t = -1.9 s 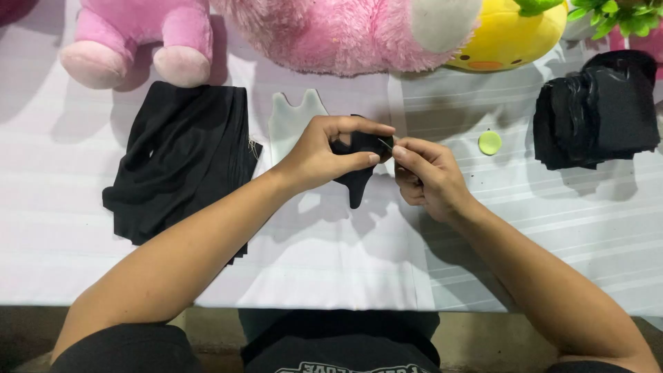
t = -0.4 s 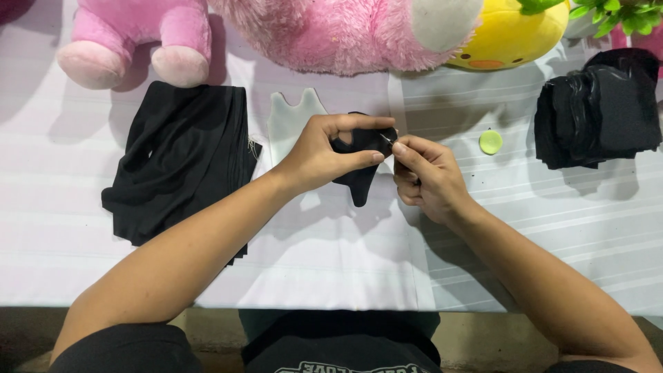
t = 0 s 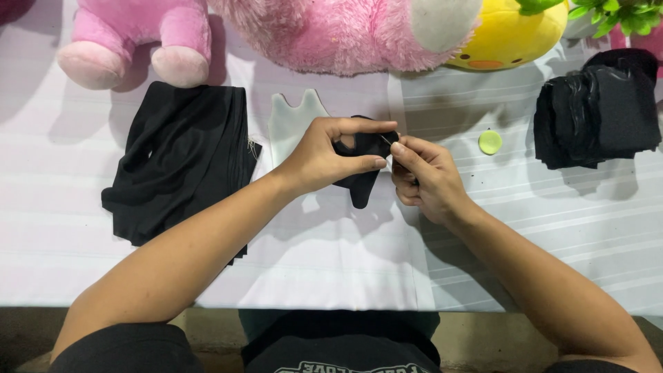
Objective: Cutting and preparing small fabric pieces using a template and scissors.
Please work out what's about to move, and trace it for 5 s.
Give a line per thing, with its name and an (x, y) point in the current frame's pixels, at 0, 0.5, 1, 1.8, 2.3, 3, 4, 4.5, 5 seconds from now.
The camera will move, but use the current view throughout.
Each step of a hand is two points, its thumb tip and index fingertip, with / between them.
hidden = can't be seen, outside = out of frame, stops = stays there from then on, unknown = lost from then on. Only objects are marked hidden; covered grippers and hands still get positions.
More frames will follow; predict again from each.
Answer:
left hand: (379, 162)/(390, 125) (376, 157)/(386, 123) (373, 143)/(382, 120) (370, 148)/(377, 120) (371, 151)/(379, 122) (374, 157)/(384, 124) (374, 159)/(385, 124) (376, 162)/(387, 126) (374, 149)/(384, 121)

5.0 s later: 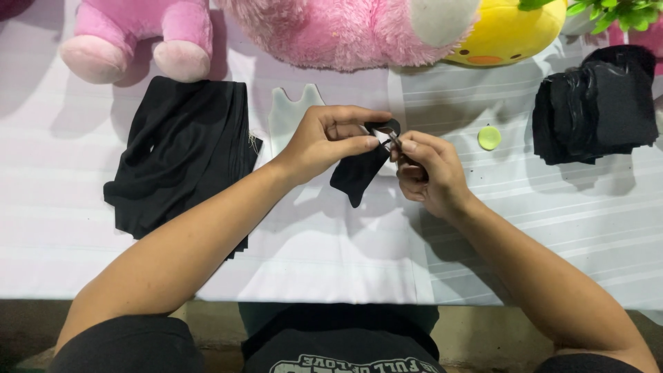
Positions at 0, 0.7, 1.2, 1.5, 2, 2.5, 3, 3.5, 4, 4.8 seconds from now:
small dark thread snips: (402, 150) (422, 136) (421, 132) (413, 136) (409, 146) (408, 146) (418, 142) (419, 145) stops
left hand: (375, 143)/(385, 116) (381, 164)/(390, 116) (379, 140)/(378, 132) (379, 155)/(379, 137) (379, 147)/(379, 125) (381, 147)/(385, 139) (379, 150)/(383, 142) stops
right hand: (407, 142)/(393, 159) (399, 136)/(403, 137) (404, 132)/(401, 131) (394, 138)/(392, 129) (387, 149)/(384, 146) (397, 149)/(390, 150) (400, 142)/(395, 145) (396, 142)/(392, 146) stops

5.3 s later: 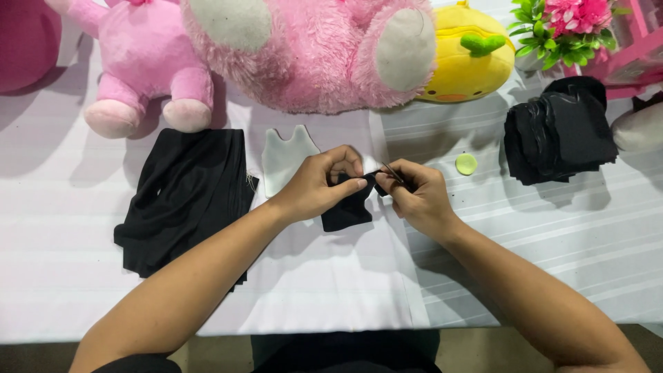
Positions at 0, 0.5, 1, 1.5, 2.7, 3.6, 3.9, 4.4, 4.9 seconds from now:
small dark thread snips: (399, 178) (401, 172) (398, 173) (395, 171) (398, 199) (439, 178) (456, 169) (407, 171) (409, 177)
left hand: (362, 184)/(364, 176) (360, 181)/(364, 170) (363, 181)/(375, 176) (366, 184)/(375, 179) (368, 190)/(371, 186) (366, 183)/(373, 175) (364, 180)/(372, 170) (364, 175)/(378, 170) (363, 175)/(373, 161)
right hand: (381, 178)/(377, 182) (379, 169)/(379, 170) (378, 171)/(378, 174) (383, 168)/(377, 178) (412, 209)/(411, 216) (433, 230)/(420, 229) (438, 150)/(423, 154) (382, 169)/(381, 165) (385, 172)/(385, 169)

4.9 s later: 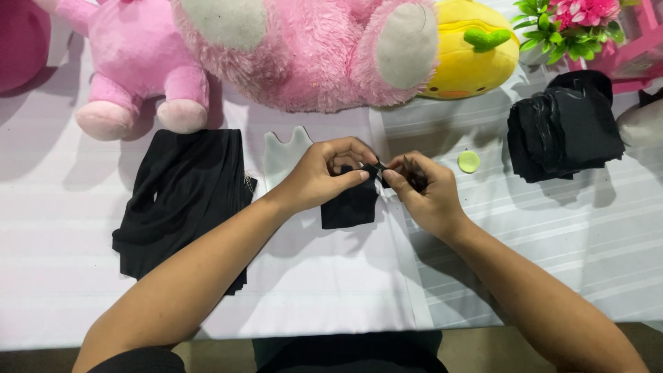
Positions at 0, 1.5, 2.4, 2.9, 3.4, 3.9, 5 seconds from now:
small dark thread snips: (412, 176) (398, 183) (394, 180) (392, 180) (406, 174) (414, 170) (392, 176)
right hand: (388, 171)/(387, 168) (390, 168)/(394, 193) (388, 170)/(393, 193) (387, 171)/(388, 194) (384, 173)/(386, 173) (394, 165)/(393, 170) (390, 170)/(384, 183)

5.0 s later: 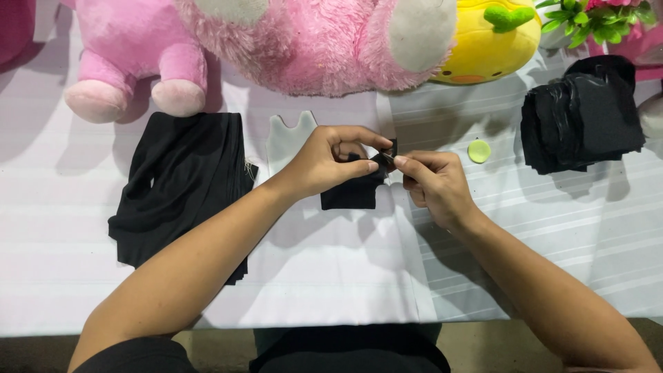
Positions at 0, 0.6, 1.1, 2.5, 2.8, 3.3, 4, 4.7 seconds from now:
small dark thread snips: (400, 165) (400, 165) (411, 163) (473, 236) (523, 233) (585, 256) (552, 237) (544, 220)
thin black fabric scrap: (392, 150) (392, 151) (385, 162) (444, 248) (491, 240) (562, 217) (518, 238) hidden
left hand: (372, 166)/(386, 142) (374, 164)/(387, 140) (371, 167)/(386, 151) (402, 187)/(414, 178) (427, 222)/(436, 208) (416, 233)/(408, 226) (415, 229)/(407, 221) (382, 237)/(372, 232)
right hand: (398, 159)/(391, 172) (399, 158)/(397, 175) (396, 160)/(397, 150) (459, 242)/(451, 244) (511, 241)/(501, 241) (563, 240)/(559, 233) (541, 243)/(532, 241) (531, 230)/(492, 224)

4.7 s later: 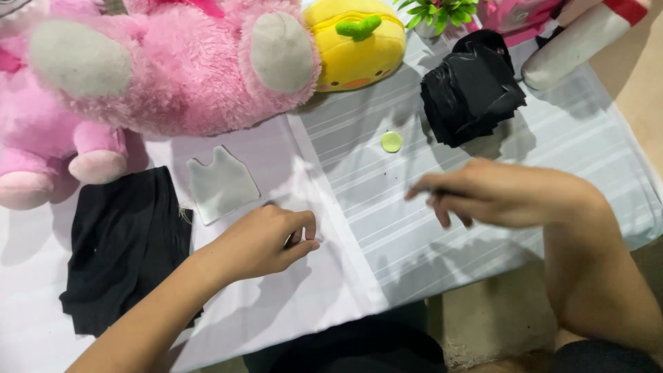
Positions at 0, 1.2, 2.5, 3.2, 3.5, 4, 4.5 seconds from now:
small black fabric piece: hidden (252, 237) (279, 203) (283, 201) (269, 213) (268, 206) (263, 205)
small dark thread snips: (443, 192) (303, 221) (324, 197) (332, 183) (323, 189) stops
left hand: (314, 246)/(305, 243) (278, 198)/(277, 197) (267, 183)/(275, 181) (275, 191)/(275, 185) (274, 196)/(273, 189) (277, 196)/(273, 192) (256, 181)/(265, 181)
right hand: (433, 204)/(406, 207) (278, 227)/(282, 223) (296, 199)/(313, 221) (305, 184)/(306, 202) (296, 194)/(290, 187) (295, 197)/(294, 202) (299, 188)/(298, 195)

